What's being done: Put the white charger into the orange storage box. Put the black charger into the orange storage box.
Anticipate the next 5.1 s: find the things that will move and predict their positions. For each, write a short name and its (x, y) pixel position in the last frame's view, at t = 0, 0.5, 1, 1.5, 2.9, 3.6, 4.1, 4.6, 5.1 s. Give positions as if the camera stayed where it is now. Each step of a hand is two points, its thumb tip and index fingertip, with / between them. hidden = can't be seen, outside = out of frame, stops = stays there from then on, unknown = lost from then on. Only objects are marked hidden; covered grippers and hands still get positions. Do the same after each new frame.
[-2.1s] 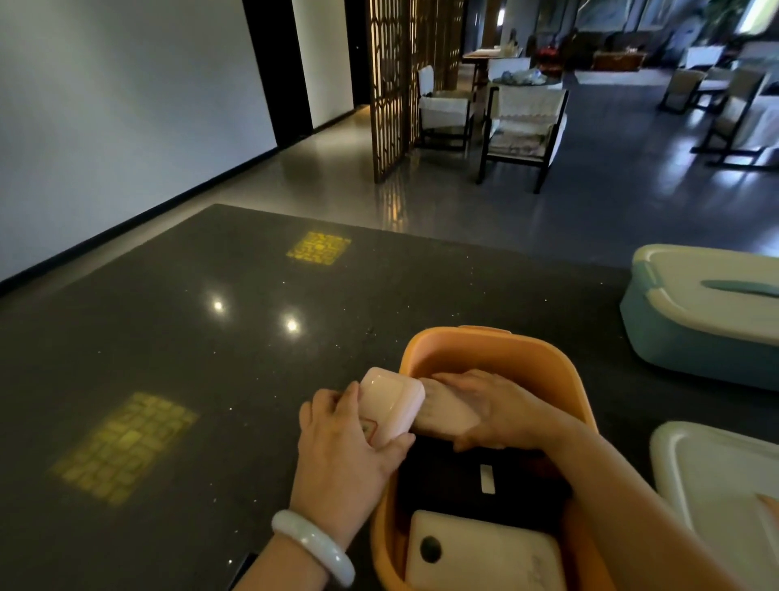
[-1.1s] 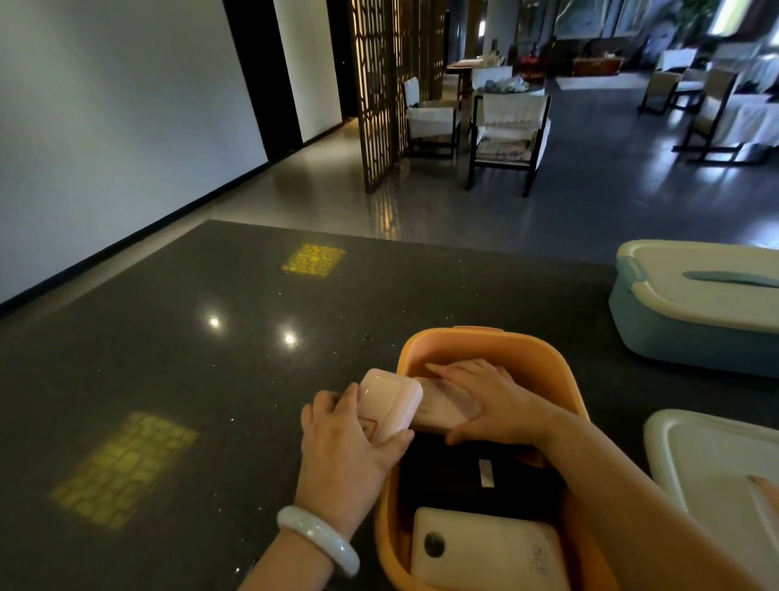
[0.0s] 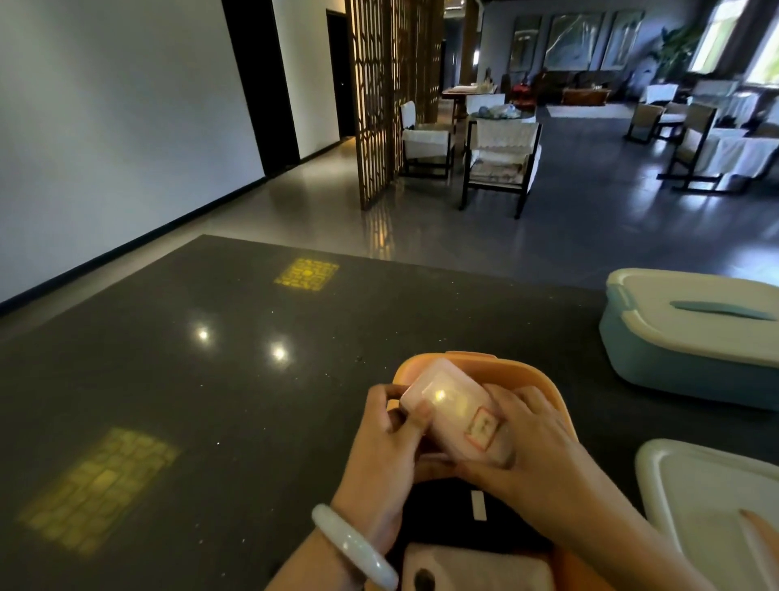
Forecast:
pink power bank with red-bordered sticker: (458, 417) (442, 505) (442, 496) stops
left hand: (430, 399)/(425, 393) (394, 428)/(411, 442) (391, 434)/(409, 445) (390, 434)/(405, 445) (253, 472)/(247, 454) unknown
right hand: (450, 463)/(474, 376) (446, 545)/(445, 450) (449, 539)/(457, 441) (454, 540)/(465, 433) (289, 439)/(272, 397) outside unknown

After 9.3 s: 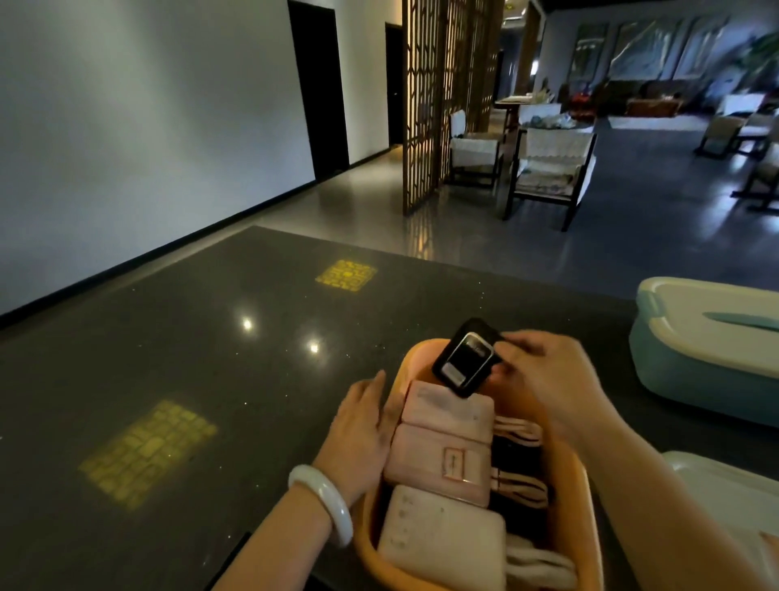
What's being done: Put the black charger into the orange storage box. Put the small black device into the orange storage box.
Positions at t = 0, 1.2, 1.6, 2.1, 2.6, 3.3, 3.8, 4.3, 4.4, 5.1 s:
black charger with silver outline: (469, 357) (443, 374) stops
left hand: (407, 394)/(392, 361) (401, 407)/(407, 389) (401, 409)/(406, 393) (404, 413)/(407, 392) (105, 523)/(110, 501) unknown
right hand: (499, 347)/(492, 336) (455, 371)/(460, 360) (460, 372)/(463, 367) (460, 355)/(458, 348) (202, 444)/(192, 429) outside unknown

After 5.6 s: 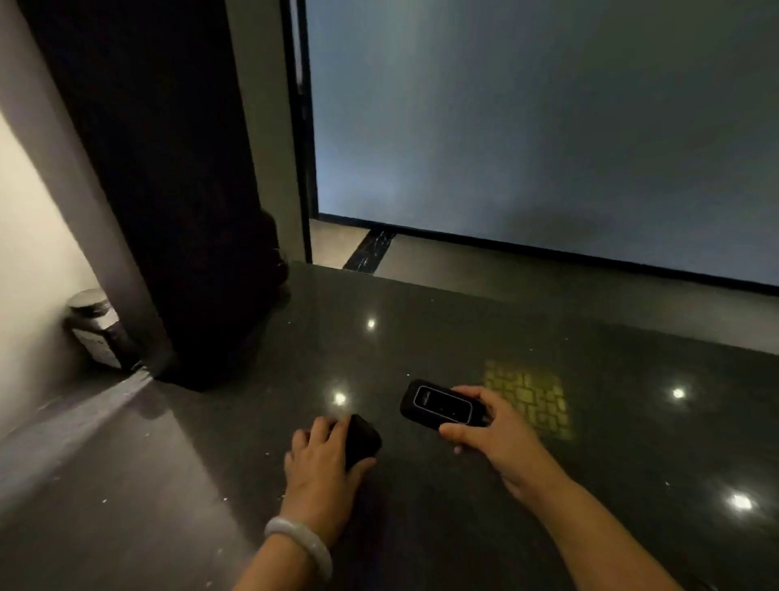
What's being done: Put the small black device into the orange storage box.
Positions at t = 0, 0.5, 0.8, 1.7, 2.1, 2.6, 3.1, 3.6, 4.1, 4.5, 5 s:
black device with thin silver outline: (443, 406) outside hidden hidden hidden hidden hidden hidden hidden hidden hidden
small plain black device: (357, 441) outside hidden hidden hidden hidden hidden hidden hidden hidden hidden
left hand: (373, 447)/(349, 400) outside unknown
right hand: (440, 438)/(449, 396) outside unknown

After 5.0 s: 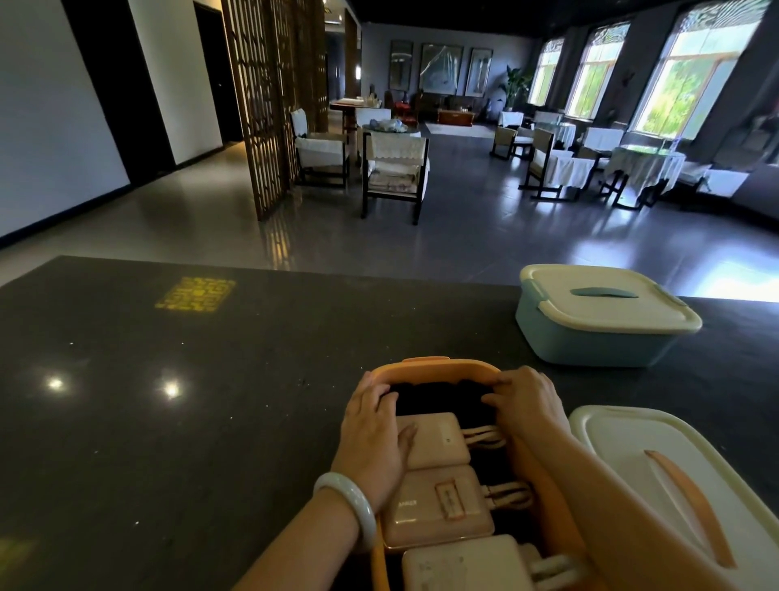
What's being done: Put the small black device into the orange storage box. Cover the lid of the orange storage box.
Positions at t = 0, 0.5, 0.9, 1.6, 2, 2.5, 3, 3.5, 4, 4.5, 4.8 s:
cream lid with orange handle: (684, 500) (684, 500) (684, 500) (684, 500) (684, 500) (684, 500) (684, 500) (684, 500) (684, 500) outside outside
left hand: (412, 415)/(401, 379) (411, 415)/(401, 384) (405, 415)/(400, 379) (378, 422)/(359, 384) (376, 420)/(357, 381) (376, 421)/(359, 381) (386, 419)/(366, 379) (603, 435)/(579, 382) (648, 494)/(609, 442) (651, 487)/(594, 450) (663, 430)/(603, 377)
right hand: (483, 395)/(483, 382) (486, 385)/(482, 373) (485, 452)/(474, 431) (474, 447)/(460, 432) (480, 452)/(467, 421) (516, 548)/(492, 519) (504, 503)/(500, 483) (645, 451)/(640, 422) (774, 524)/(760, 484) (753, 524)/(745, 487) outside/(769, 417)

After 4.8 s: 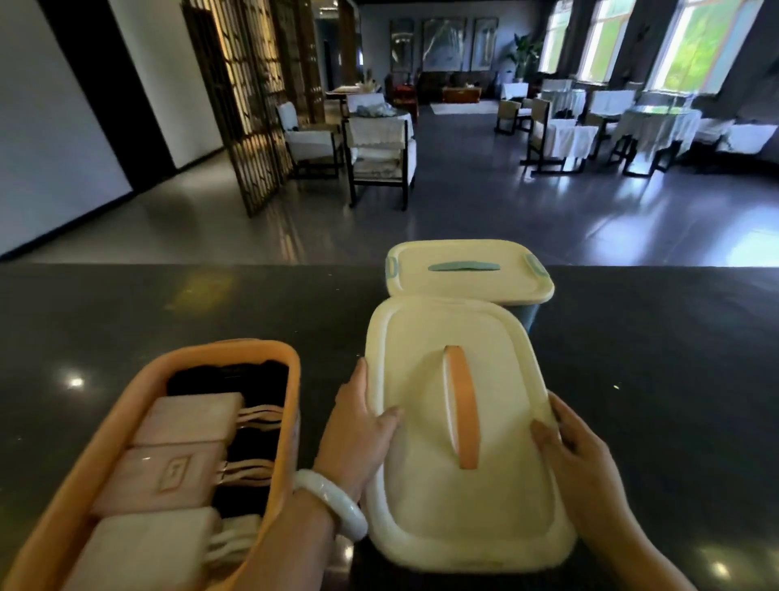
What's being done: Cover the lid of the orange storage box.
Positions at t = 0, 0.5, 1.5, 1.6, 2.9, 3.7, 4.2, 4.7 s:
cream lid with orange handle: (461, 412) (201, 429) (191, 450) (197, 450) (197, 450) (218, 458) (236, 464) (233, 468)
orange storage box: (177, 469) (177, 469) (177, 469) (177, 469) hidden hidden (357, 393) (231, 514)
left hand: (400, 401)/(361, 350) (100, 427)/(94, 389) (122, 476)/(149, 415) (129, 476)/(149, 416) (178, 377)/(176, 339) (209, 370)/(192, 332) (300, 377)/(302, 360) (297, 421)/(289, 375)
right hand: (530, 420)/(541, 386) (277, 414)/(310, 388) outside/(134, 473) outside/(116, 522) (194, 406)/(236, 346) (303, 381)/(311, 363) (339, 424)/(352, 417) (340, 431)/(373, 402)

